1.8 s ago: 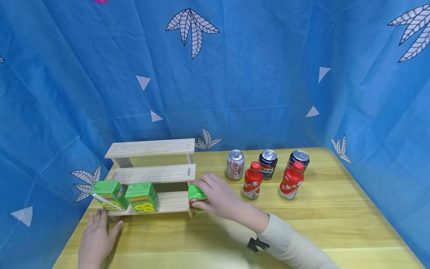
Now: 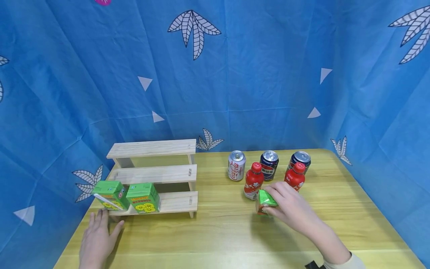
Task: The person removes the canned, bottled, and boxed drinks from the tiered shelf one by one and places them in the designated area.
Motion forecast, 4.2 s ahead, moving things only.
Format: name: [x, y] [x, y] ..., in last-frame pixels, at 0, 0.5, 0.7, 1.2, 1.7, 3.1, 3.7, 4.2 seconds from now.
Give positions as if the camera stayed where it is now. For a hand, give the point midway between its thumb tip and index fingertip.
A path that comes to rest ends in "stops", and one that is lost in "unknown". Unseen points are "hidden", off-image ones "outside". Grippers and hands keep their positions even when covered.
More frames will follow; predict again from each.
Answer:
green and orange juice carton: [267, 202] [284, 204] [290, 204] [306, 205] [315, 206] [318, 207] [322, 207] [322, 207]
right hand: [264, 198] [283, 199] [291, 200] [307, 201] [313, 201] [319, 199] [314, 195] [295, 193]

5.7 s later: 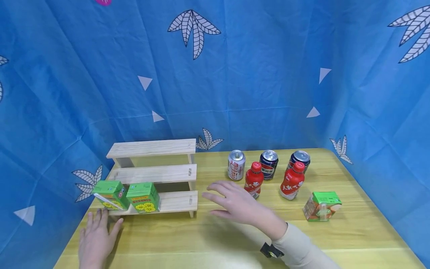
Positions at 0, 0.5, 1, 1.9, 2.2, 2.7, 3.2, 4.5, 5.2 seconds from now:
green carton with yellow flowers: [143, 198] [143, 198] [143, 198] [143, 198] [142, 198] [141, 198] [141, 198] [165, 200] [183, 202]
right hand: [208, 203] [183, 206] [163, 202] [148, 193] [144, 191] [139, 191] [140, 192] [162, 195] [180, 196]

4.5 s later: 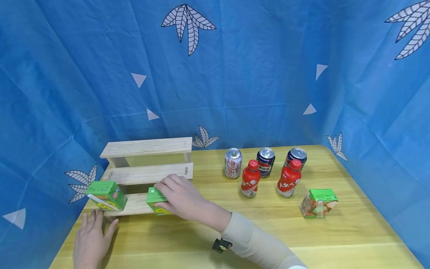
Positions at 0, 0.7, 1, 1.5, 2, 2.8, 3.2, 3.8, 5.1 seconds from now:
green carton with yellow flowers: [161, 200] [179, 202] [189, 203] [210, 205] [232, 204] [257, 201] [267, 200] [276, 201] [280, 203]
right hand: [158, 195] [176, 196] [186, 196] [206, 199] [227, 198] [254, 194] [264, 194] [273, 194] [280, 195]

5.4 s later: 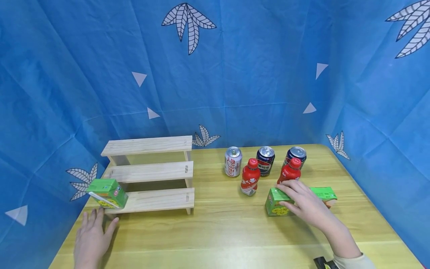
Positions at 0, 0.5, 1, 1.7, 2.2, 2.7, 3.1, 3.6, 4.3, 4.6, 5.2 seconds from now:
right hand: [279, 193] [265, 193] [242, 198] [209, 205] [188, 201] [170, 198] [154, 197] [136, 194] [117, 189] [111, 188] [105, 187]

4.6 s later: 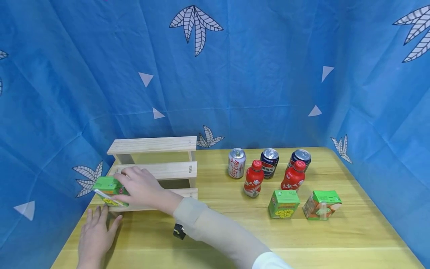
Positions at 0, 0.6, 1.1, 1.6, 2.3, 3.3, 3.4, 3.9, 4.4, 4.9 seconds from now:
green flower carton with straw: [112, 191] [111, 191] [110, 191] [111, 191] [123, 189] [138, 193] [142, 194] [162, 198] [182, 197] [203, 195]
right hand: [116, 186] [111, 185] [109, 183] [111, 181] [122, 179] [137, 185] [141, 185] [161, 190] [182, 189] [202, 187]

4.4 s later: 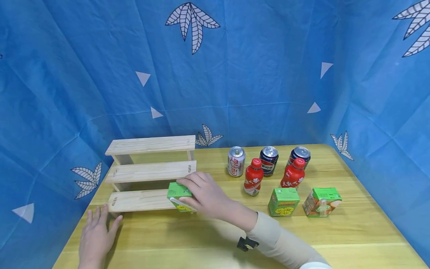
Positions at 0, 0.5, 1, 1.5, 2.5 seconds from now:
green flower carton with straw: [182, 197] [203, 195] [221, 200] [233, 203] [242, 203]
right hand: [181, 189] [202, 187] [219, 192] [231, 195] [239, 195]

